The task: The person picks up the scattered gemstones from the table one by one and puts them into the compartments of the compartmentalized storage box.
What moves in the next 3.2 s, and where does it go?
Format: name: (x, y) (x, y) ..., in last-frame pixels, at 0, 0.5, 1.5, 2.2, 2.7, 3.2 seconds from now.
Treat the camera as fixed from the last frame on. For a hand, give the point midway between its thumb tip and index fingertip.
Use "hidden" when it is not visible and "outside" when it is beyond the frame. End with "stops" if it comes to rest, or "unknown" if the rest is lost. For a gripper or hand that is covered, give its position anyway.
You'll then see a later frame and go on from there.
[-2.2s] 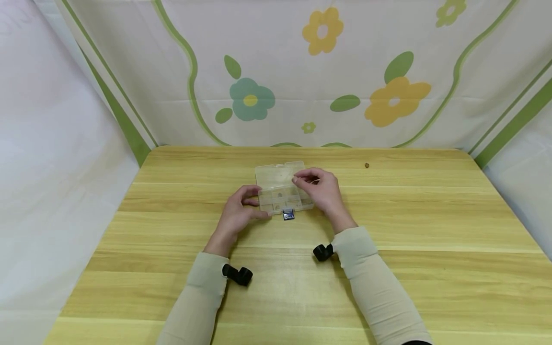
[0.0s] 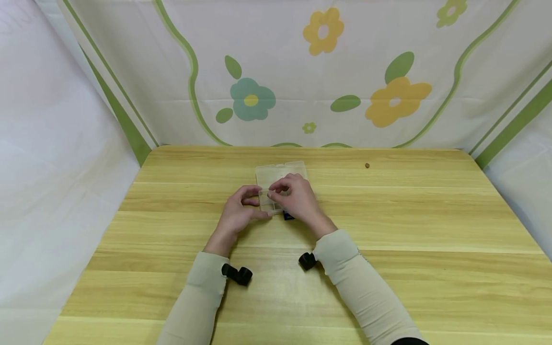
right hand: (268, 193) (268, 193) (295, 178) (314, 176) (328, 174) (335, 174)

